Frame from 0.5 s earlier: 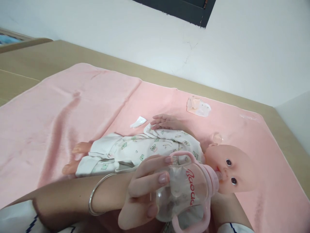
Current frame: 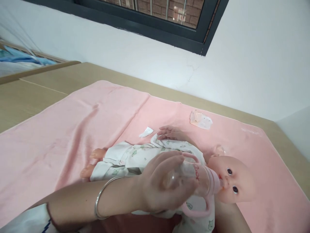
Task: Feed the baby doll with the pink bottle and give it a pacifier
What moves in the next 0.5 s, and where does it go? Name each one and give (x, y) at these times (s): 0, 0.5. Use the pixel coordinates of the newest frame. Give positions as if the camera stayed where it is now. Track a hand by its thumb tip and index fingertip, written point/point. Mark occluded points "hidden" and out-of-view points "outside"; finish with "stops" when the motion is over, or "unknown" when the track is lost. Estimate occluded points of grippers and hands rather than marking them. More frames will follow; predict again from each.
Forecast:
pink baby bottle with handles: (194, 182) (133, 114)
baby doll in white pajamas: (167, 159) (163, 181)
left hand: (184, 179)/(191, 183) (139, 123)/(132, 112)
right hand: (187, 159)/(173, 166) (186, 185)/(171, 176)

